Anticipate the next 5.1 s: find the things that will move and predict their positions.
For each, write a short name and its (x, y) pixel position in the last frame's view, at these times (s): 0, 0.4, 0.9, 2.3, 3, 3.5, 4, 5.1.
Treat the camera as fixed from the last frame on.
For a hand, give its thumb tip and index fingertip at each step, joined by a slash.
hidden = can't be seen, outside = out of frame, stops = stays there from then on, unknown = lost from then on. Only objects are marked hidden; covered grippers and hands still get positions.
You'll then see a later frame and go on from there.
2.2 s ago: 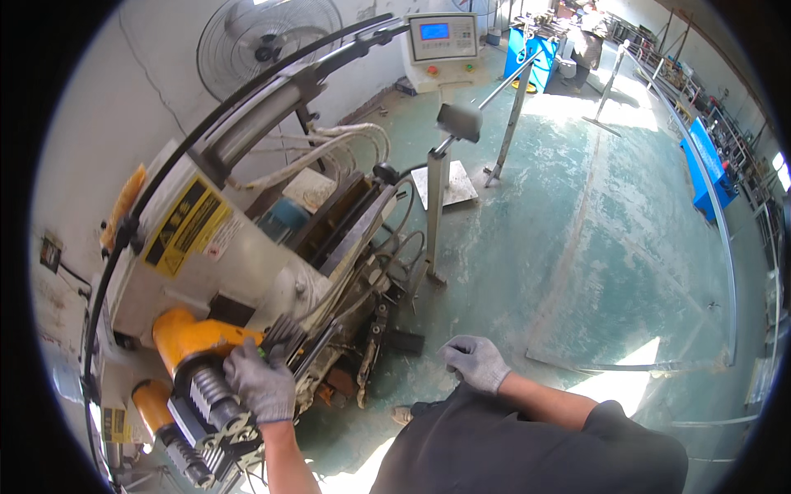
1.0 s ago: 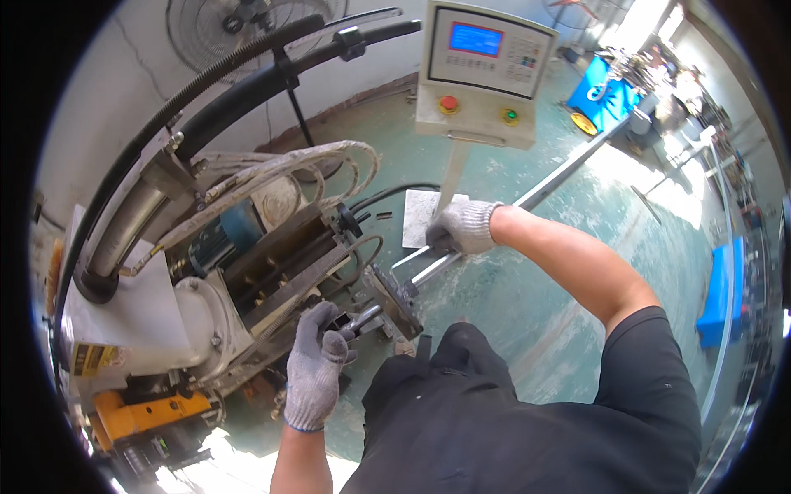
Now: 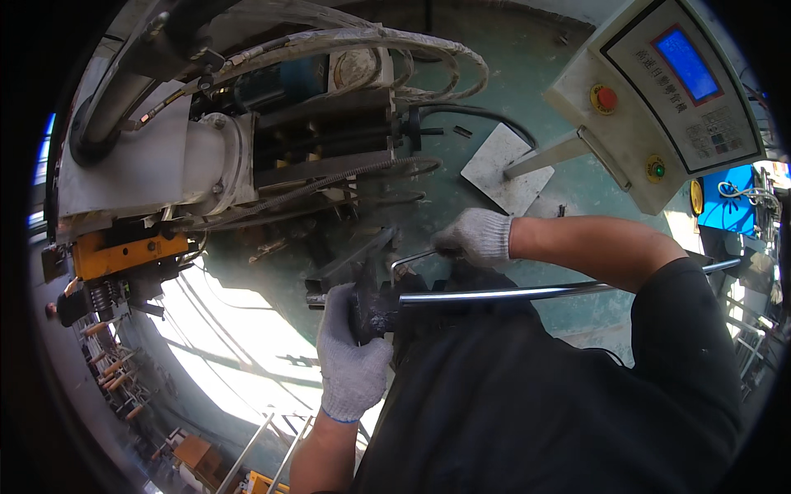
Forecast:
L-shaped hex key: (418, 257) (407, 257) (397, 255) (429, 260) (453, 246) (425, 323) (425, 323) hidden
dark metal stop plate: (372, 298) (371, 299) (371, 301) (372, 300) (364, 309) (355, 326) stops
left hand: (379, 336)/(365, 288) (375, 348)/(365, 283) (373, 348)/(360, 283) (375, 342)/(364, 285) (393, 322)/(370, 281) (192, 367)/(179, 362) (159, 353)/(137, 345) (157, 342)/(150, 326)
right hand: (454, 251)/(444, 250) (435, 249)/(426, 245) (426, 243)/(410, 239) (475, 270)/(475, 260) (489, 275)/(489, 250) (273, 356)/(258, 340) (136, 296)/(128, 272) (168, 344)/(172, 338)

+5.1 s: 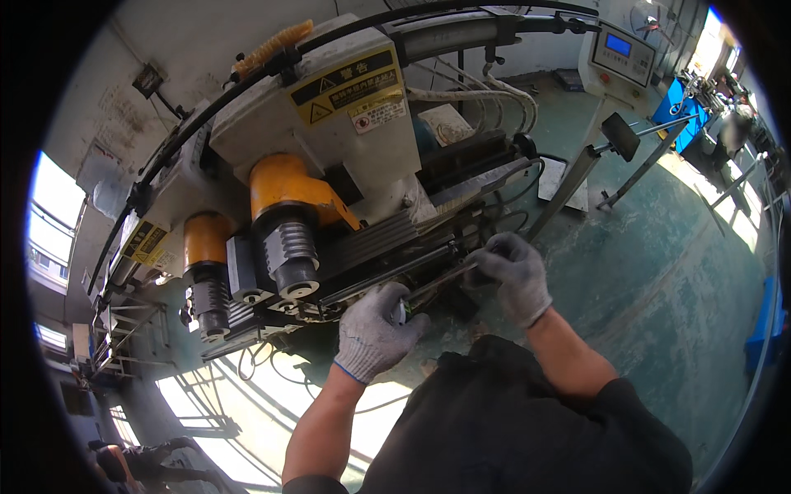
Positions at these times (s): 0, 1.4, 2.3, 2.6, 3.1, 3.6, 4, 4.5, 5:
L-shaped hex key: (631, 125) (631, 125) (631, 125) (631, 125) (631, 125) (631, 125) (631, 125) (620, 131) (610, 137)
green tape measure: (399, 311) (317, 297) (321, 299) (319, 299) (321, 298) (400, 330) (502, 283) (578, 181) (605, 153)
left hand: (416, 320)/(401, 297) (324, 288)/(302, 294) (334, 282)/(312, 286) (332, 283)/(310, 289) (333, 284)/(310, 290) (402, 321)/(397, 327) (499, 257)/(499, 263) (569, 156)/(571, 171) (595, 135)/(593, 152)
right hand: (491, 255)/(491, 249) (551, 175)/(546, 178) (555, 173)/(549, 176) (554, 173)/(548, 176) (554, 173)/(550, 176) (507, 263)/(504, 271) (638, 135)/(643, 135) (624, 115)/(621, 115) (616, 141)/(605, 144)

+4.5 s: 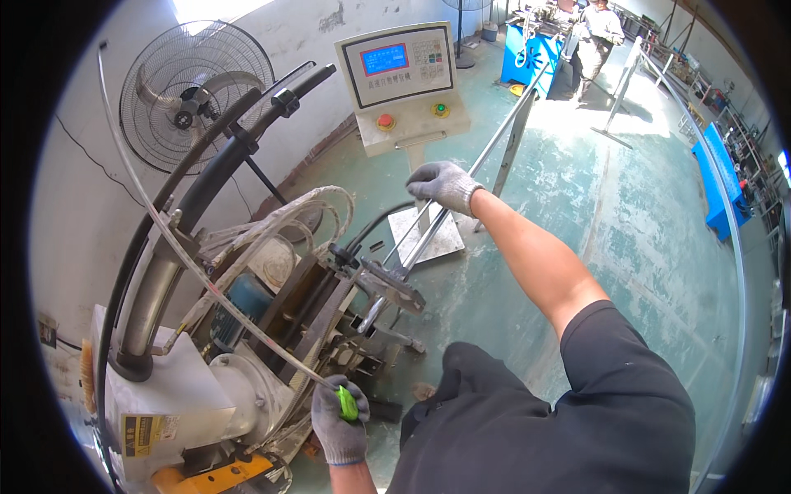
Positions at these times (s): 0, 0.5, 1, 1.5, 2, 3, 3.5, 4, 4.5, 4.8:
L-shaped hex key: (409, 230) (397, 264) (409, 241) (412, 243) (402, 263) (147, 386) hidden hidden hidden hidden
green tape measure: (346, 403) (370, 338) (382, 313) (379, 311) (415, 353) (445, 474) outside outside hidden (72, 342)
left hand: (317, 389)/(340, 381) (340, 327)/(361, 329) (378, 300)/(380, 304) (378, 299)/(376, 300) (390, 354)/(395, 348) (423, 483)/(424, 471) outside outside outside outside
right hand: (411, 190)/(411, 185) (409, 248)/(397, 260) (415, 229)/(383, 225) (397, 235)/(390, 247) (413, 249)/(419, 250) (155, 375)/(153, 368) (94, 370)/(91, 360) outside unknown

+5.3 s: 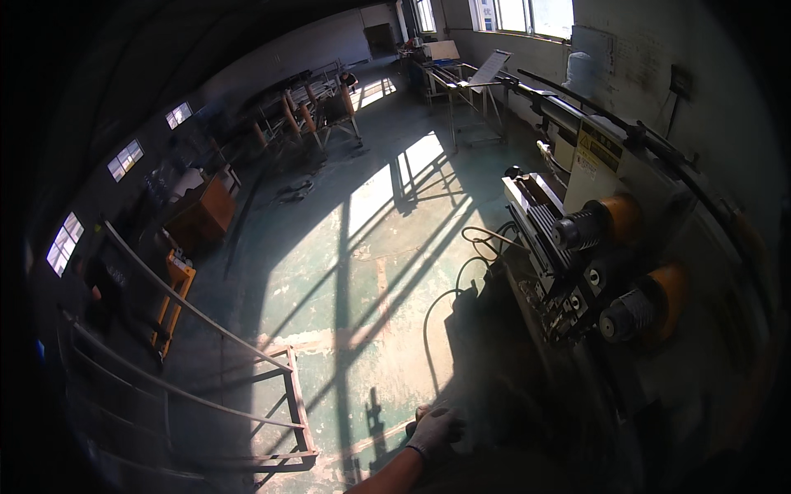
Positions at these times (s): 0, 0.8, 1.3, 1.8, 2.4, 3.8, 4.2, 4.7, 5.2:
left hand: (457, 412)/(460, 415) (376, 290)/(379, 299) (331, 253)/(331, 260) (313, 214)/(313, 219) (309, 185)/(309, 191) (301, 101)/(300, 101) stops

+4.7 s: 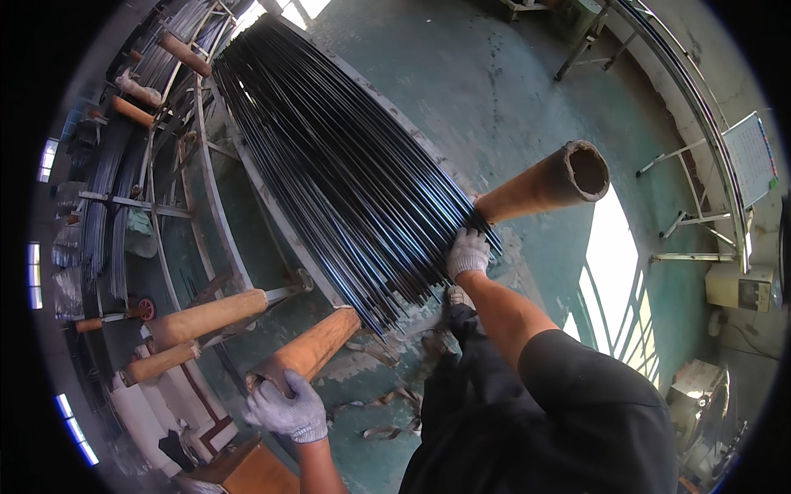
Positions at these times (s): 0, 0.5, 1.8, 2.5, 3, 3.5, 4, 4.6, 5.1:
bunch of long dark steel tubes: hidden (365, 138) (562, 448) (641, 469) (651, 484) (656, 493) (670, 493) (678, 492) (680, 492)
left hand: (284, 369)/(272, 382) (281, 364)/(275, 376) (526, 348)/(538, 351) (676, 460)/(676, 453) (712, 453)/(709, 457) (703, 467)/(700, 468) (701, 464)/(699, 467) (695, 474)/(698, 471) (693, 486)/(695, 485)
right hand: (454, 246)/(462, 237) (452, 252)/(456, 250) (585, 485)/(585, 488) (642, 491)/(641, 491) outside outside outside outside outside

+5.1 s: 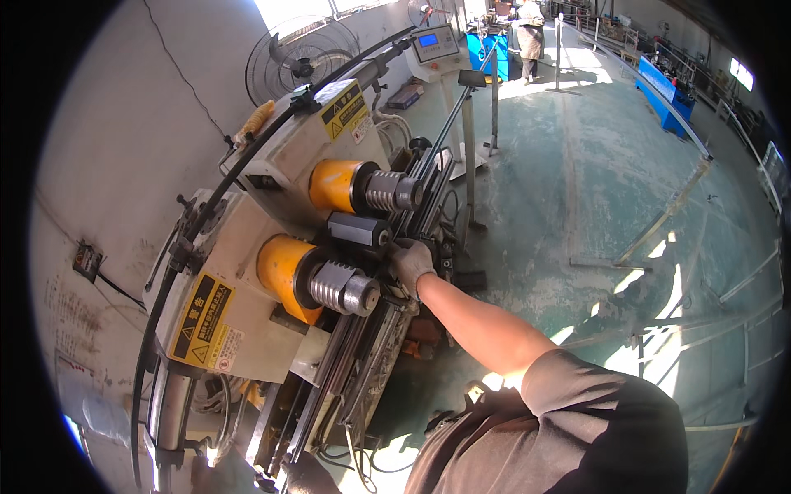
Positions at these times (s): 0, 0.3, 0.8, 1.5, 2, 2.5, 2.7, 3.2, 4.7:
bunch of long dark steel tubes: (377, 282) (374, 278) (373, 280) (375, 283) (378, 299) (391, 318) (401, 317) stops
left hand: (295, 453)/(284, 449) (298, 442)/(294, 437) (298, 444)/(302, 441) (296, 437)/(300, 425) (293, 446)/(304, 437) (372, 458)/(371, 454) (383, 465)/(381, 460) (408, 444)/(406, 444) (350, 478)/(349, 478)
right hand: (387, 241)/(382, 244) (391, 233)/(385, 242) (389, 229)/(386, 240) (388, 225)/(389, 242) (384, 228)/(397, 230) (461, 266)/(468, 283) (483, 319)/(499, 328) (455, 320)/(469, 319) (502, 316)/(500, 310)

